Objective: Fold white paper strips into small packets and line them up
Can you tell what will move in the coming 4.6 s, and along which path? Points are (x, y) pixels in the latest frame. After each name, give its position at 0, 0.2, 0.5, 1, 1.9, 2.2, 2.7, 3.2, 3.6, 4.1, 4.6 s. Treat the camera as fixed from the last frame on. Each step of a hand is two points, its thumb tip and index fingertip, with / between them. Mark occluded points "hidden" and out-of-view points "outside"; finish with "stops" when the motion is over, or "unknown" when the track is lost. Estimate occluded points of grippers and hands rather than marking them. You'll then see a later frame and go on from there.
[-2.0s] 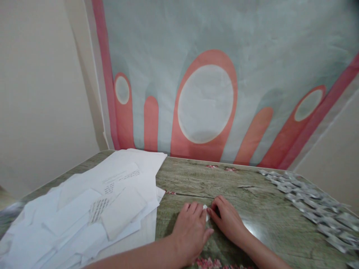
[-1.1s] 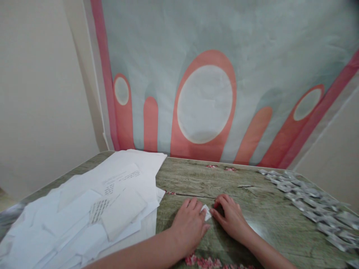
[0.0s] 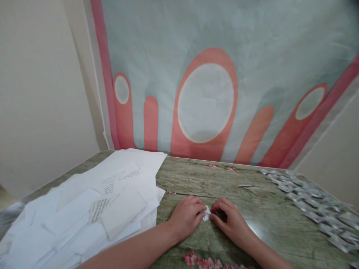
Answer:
right hand: (213, 215)/(212, 214) (212, 215)/(212, 215) (212, 214)/(212, 215) (213, 217)/(204, 210) (215, 216)/(210, 206) (217, 214)/(212, 215) (214, 217)/(211, 220) (213, 215)/(213, 221) (214, 215)/(216, 221) (213, 212)/(217, 218) (214, 213)/(216, 217)

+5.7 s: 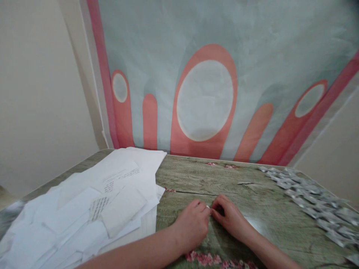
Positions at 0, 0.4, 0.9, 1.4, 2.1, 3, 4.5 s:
left hand: (209, 224)/(207, 223) (208, 228)/(206, 223) (209, 228)/(206, 224) (208, 222)/(208, 215) (203, 220)/(202, 216) (202, 215)/(201, 217) (208, 211)/(203, 209)
right hand: (213, 210)/(215, 213) (221, 215)/(210, 211) (224, 224)/(213, 218) (223, 220)/(213, 217) (220, 219)/(209, 211) (220, 218)/(207, 208) (213, 212)/(209, 214)

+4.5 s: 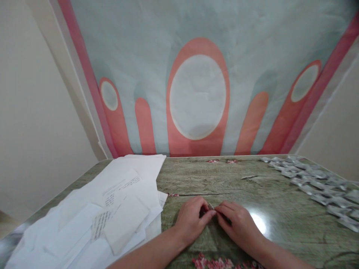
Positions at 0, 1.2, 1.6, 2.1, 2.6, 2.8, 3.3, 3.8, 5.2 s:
small folded white paper: (212, 208) (214, 211) (215, 213) (214, 213) (214, 212) (215, 213) stops
left hand: (214, 214)/(209, 212) (212, 212)/(215, 210) (215, 223)/(213, 213) (210, 217)/(211, 213) (211, 218)/(217, 213) (212, 217)/(215, 215) (211, 216)/(216, 215) (211, 221)/(214, 217) (209, 213)/(208, 213)

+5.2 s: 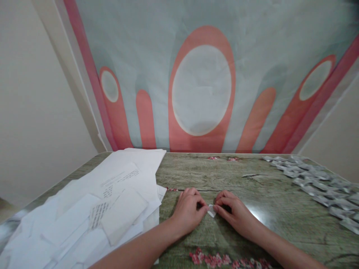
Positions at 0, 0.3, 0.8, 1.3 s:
left hand: (208, 208)/(206, 209) (209, 208)/(205, 208) (210, 210)/(212, 205) (215, 218)/(213, 208)

